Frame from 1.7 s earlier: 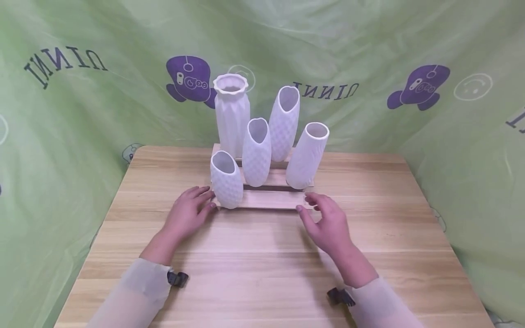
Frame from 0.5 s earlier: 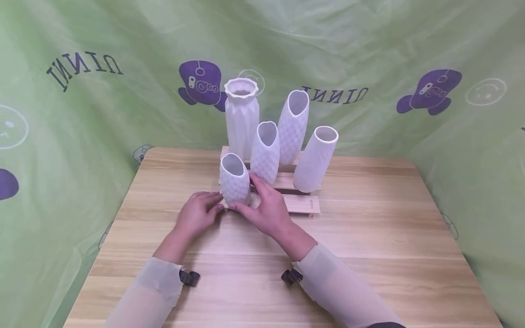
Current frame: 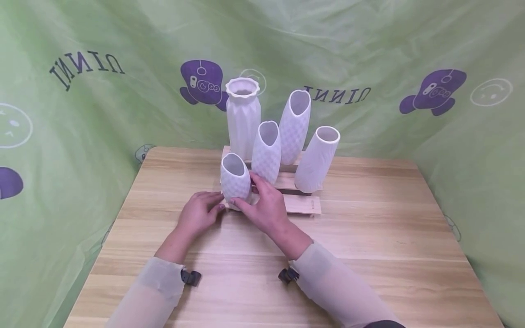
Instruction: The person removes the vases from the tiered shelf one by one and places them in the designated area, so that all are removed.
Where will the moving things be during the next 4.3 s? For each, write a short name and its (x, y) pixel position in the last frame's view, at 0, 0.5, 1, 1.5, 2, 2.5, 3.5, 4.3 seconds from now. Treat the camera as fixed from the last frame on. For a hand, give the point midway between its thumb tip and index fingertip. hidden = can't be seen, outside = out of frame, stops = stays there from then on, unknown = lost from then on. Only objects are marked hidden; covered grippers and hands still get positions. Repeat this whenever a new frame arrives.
short white diamond-textured vase: (235, 181) (236, 186) (242, 190) (253, 192) (261, 195) (272, 196) (296, 197) (316, 198)
right hand: (239, 187) (238, 192) (245, 197) (256, 200) (265, 203) (275, 205) (301, 205) (321, 207)

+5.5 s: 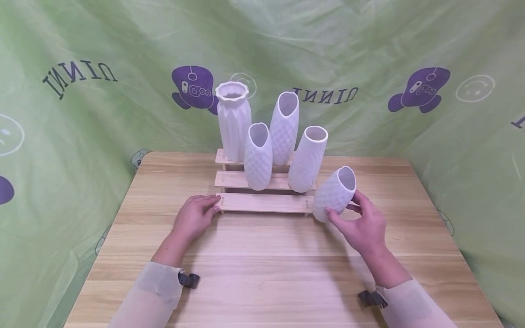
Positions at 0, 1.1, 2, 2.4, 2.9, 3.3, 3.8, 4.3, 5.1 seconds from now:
short white diamond-textured vase: (335, 194) (341, 185) (343, 175) (341, 173) (341, 174) (342, 174) (348, 172) stops
right hand: (339, 202) (345, 192) (345, 183) (344, 180) (344, 180) (345, 181) (350, 182) (348, 181) (323, 179)

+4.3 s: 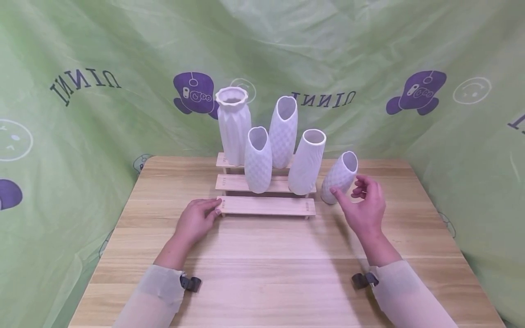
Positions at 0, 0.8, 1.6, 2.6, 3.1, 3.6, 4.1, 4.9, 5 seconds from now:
white tapered vase with round rim: (307, 162) (307, 162) (307, 163) (307, 165) (310, 167) (317, 171) (324, 175) (334, 183) (336, 184)
right hand: (347, 183) (323, 181) (308, 172) (308, 172) (311, 175) (318, 179) (324, 183) (335, 191) (336, 192)

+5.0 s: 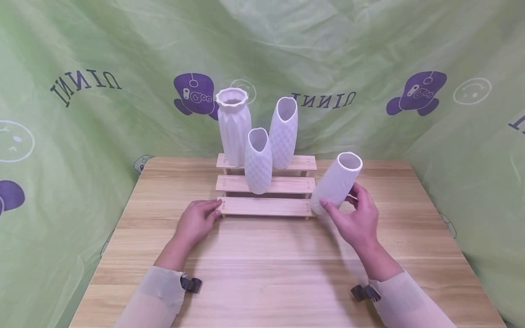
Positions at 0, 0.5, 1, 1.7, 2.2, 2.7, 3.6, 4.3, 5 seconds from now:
white tapered vase with round rim: (336, 185) (344, 188) (355, 191) (367, 191) (373, 187) (377, 184) (373, 180) stops
right hand: (337, 193) (344, 197) (353, 200) (366, 199) (373, 195) (376, 192) (374, 186) stops

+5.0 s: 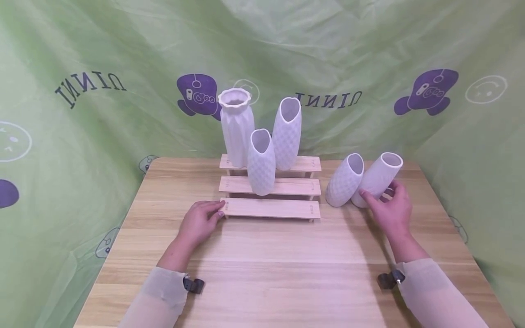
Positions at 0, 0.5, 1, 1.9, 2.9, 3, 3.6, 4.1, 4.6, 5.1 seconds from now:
right hand: (378, 186) (381, 190) (378, 196) (363, 196) (333, 197) (329, 196) (308, 192) (292, 188) (279, 180) (269, 174)

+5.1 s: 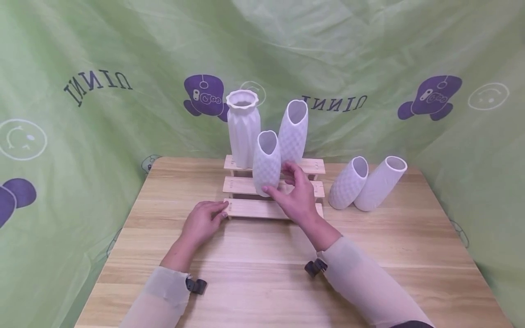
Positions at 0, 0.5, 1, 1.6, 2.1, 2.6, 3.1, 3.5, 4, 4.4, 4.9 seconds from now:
medium white diamond-textured vase: (267, 163) (267, 163) (267, 164) (268, 169) (270, 174) (277, 181) (289, 188) (301, 194) (313, 196) (321, 198) (333, 200)
right hand: (274, 176) (267, 173) (268, 172) (270, 177) (272, 182) (279, 190) (289, 198) (301, 204) (312, 207) (321, 209) (332, 211)

